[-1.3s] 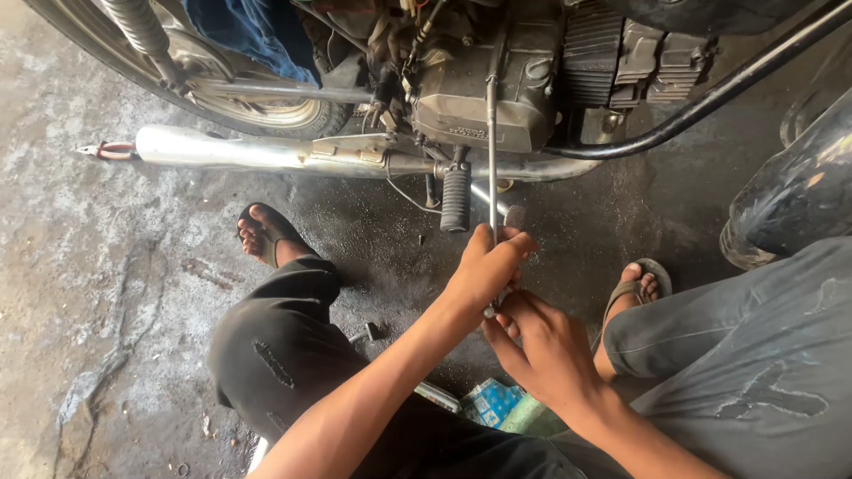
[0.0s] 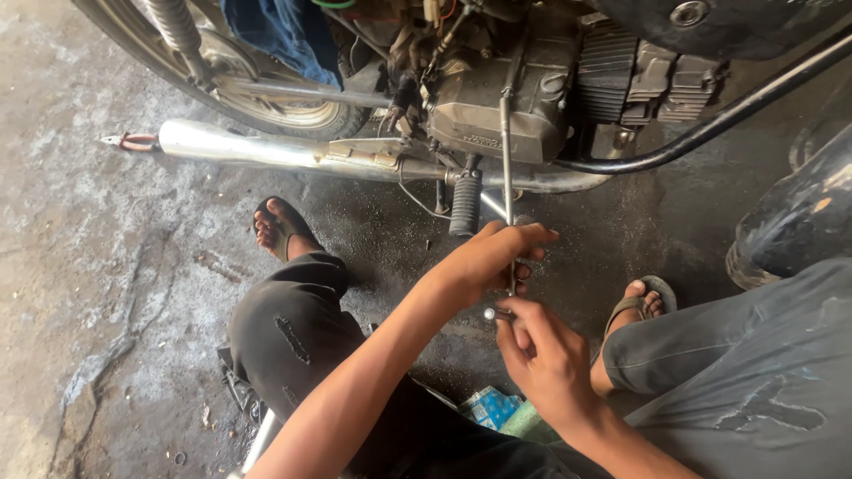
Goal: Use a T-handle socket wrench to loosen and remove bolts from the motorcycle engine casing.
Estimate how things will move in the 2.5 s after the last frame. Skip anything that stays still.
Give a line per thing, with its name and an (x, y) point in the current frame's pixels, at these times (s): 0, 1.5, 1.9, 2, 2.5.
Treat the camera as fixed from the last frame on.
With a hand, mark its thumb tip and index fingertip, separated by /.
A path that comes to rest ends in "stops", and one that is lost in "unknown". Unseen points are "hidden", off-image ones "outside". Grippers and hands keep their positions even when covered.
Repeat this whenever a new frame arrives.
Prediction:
metal T-handle socket wrench: (510, 209) (533, 229) (529, 240) (526, 221) (517, 238)
left hand: (549, 236)/(551, 243) (545, 246)/(557, 235) (547, 257)/(558, 241) (550, 260)/(561, 244) (584, 289)/(549, 296)

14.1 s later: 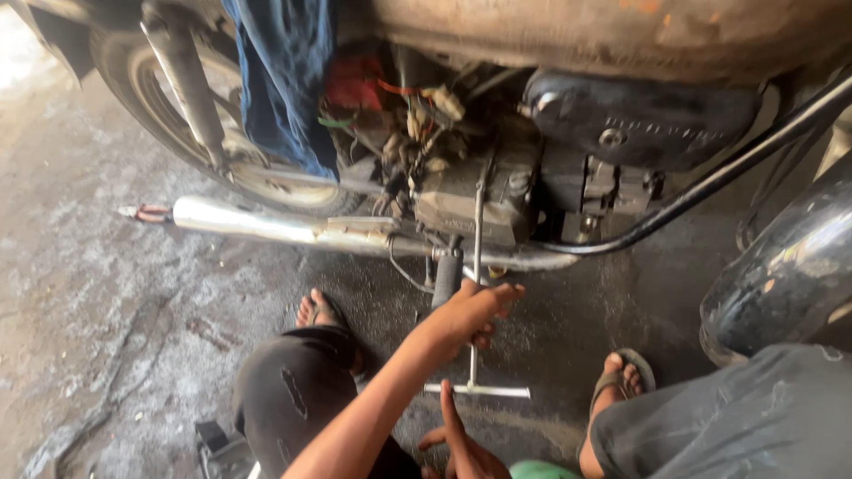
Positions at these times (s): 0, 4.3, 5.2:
metal T-handle socket wrench: (475, 287) (468, 305) (503, 305)
left hand: (515, 288)/(504, 293) (522, 316)/(491, 307) (526, 304)/(504, 307)
right hand: (425, 461)/(455, 389) (621, 375)/(630, 374) (621, 403)/(634, 405)

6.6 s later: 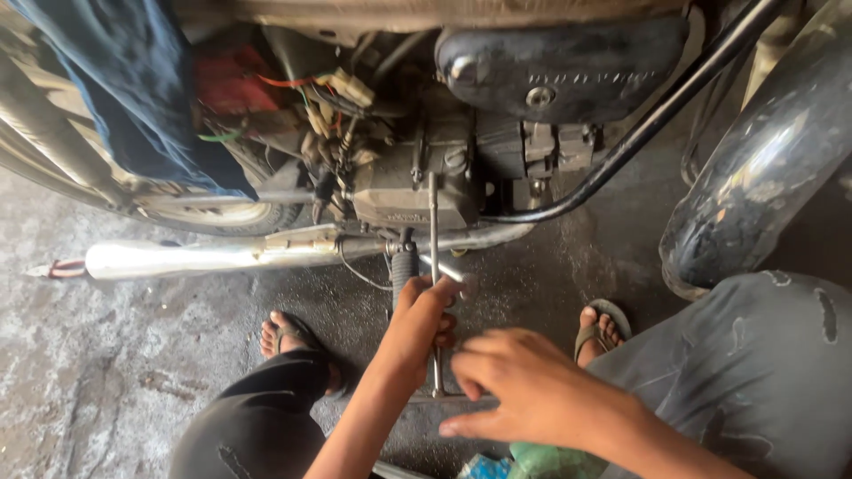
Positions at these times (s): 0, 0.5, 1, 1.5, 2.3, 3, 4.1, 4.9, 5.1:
metal T-handle socket wrench: (435, 285) (432, 296) (431, 294) (430, 290) (432, 289) (437, 292) (489, 271) (515, 264) (511, 259)
left hand: (451, 285)/(449, 283) (451, 285)/(443, 286) (451, 285)/(442, 290) (449, 286)/(445, 288) (452, 284)/(453, 288) (461, 291)/(454, 290) (506, 282)/(505, 276) (521, 294)/(525, 258) (518, 292)/(519, 258)
right hand: (448, 437)/(488, 398) (442, 425)/(485, 404) (468, 412)/(486, 417) (442, 420)/(450, 432) (448, 408)/(459, 445) (450, 392)/(452, 419) (483, 372)/(472, 398) (494, 356)/(482, 373) (499, 351)/(486, 369)

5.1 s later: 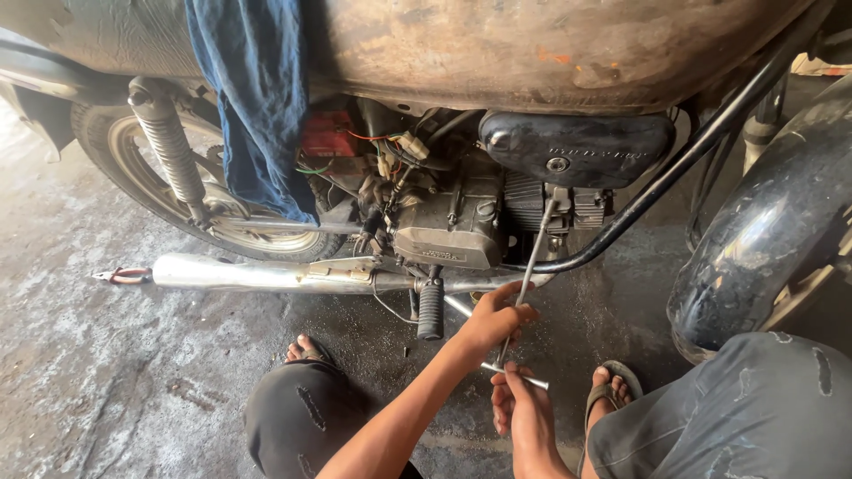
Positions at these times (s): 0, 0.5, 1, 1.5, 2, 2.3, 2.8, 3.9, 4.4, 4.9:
metal T-handle socket wrench: (526, 286) (546, 293) (495, 298) (473, 307) (464, 312) (463, 311) (457, 311) (463, 312) stops
left hand: (530, 313)/(533, 287) (546, 322)/(543, 295) (512, 291)/(497, 303) (492, 304)/(496, 304) (483, 306)/(476, 308) (484, 305)/(477, 308) (481, 311)/(473, 315) (503, 323)/(494, 325) (494, 307)/(496, 312) (494, 305)/(489, 313)
right hand: (510, 367)/(496, 383) (513, 362)/(496, 379) (503, 371)/(485, 394) (491, 392)/(479, 421) (492, 392)/(482, 423) (486, 392)/(474, 422) (475, 397)/(464, 426) (489, 391)/(484, 419) (486, 409)/(487, 377) (469, 424)/(474, 376)

